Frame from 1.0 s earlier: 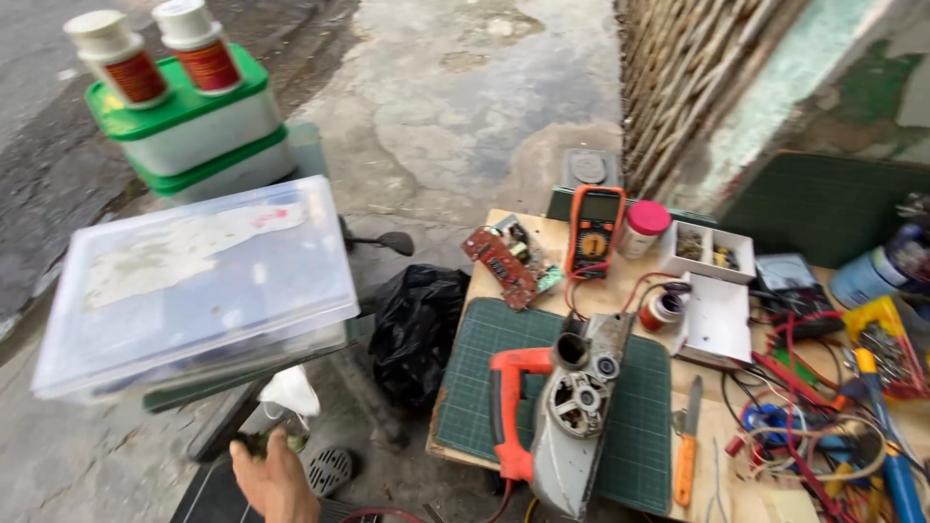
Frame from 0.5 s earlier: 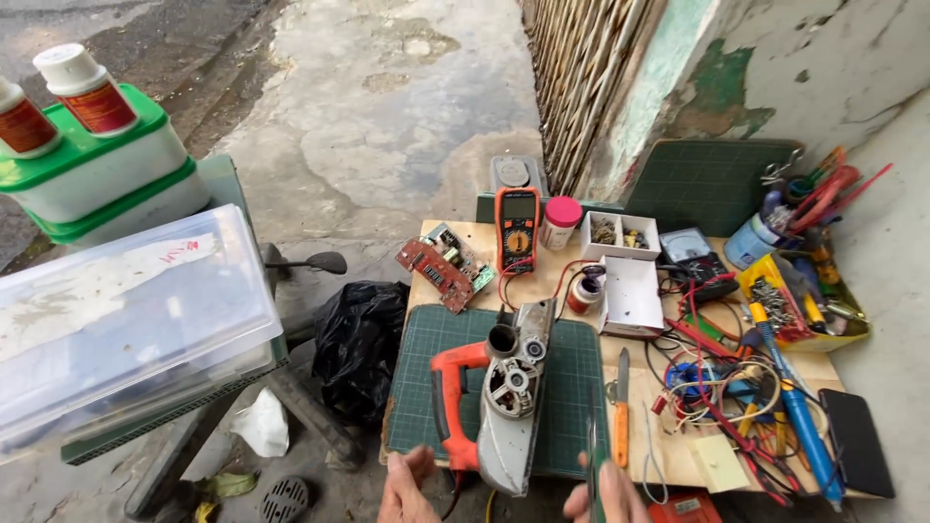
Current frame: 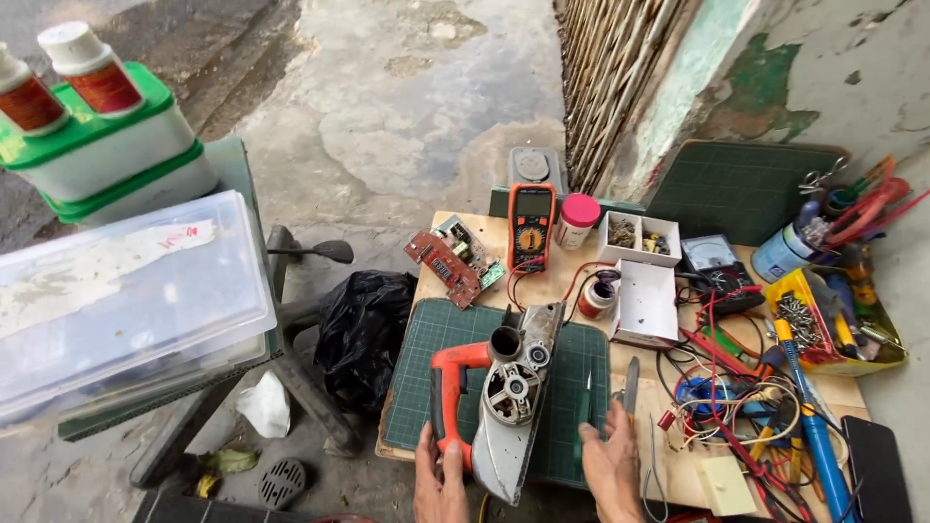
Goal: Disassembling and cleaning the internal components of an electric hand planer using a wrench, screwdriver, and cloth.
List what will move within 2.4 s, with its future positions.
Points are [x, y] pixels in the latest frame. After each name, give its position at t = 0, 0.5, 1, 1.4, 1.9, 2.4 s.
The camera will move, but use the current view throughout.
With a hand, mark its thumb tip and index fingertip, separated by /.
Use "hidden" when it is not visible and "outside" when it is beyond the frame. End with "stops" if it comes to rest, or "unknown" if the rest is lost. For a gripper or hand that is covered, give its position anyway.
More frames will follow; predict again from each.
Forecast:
electric hand planer with orange handle: [507, 398] [511, 403] [484, 392] [505, 397] stops
dark metal utility knife: [587, 408] [586, 385] stops
left hand: [453, 445]/[429, 429] [452, 387]/[430, 385] [450, 387]/[424, 393] [468, 399]/[425, 396] stops
right hand: [586, 429]/[617, 404] [570, 437]/[572, 407] [563, 418]/[553, 395] [560, 361]/[562, 340] [565, 372]/[557, 353] [569, 373]/[559, 361]

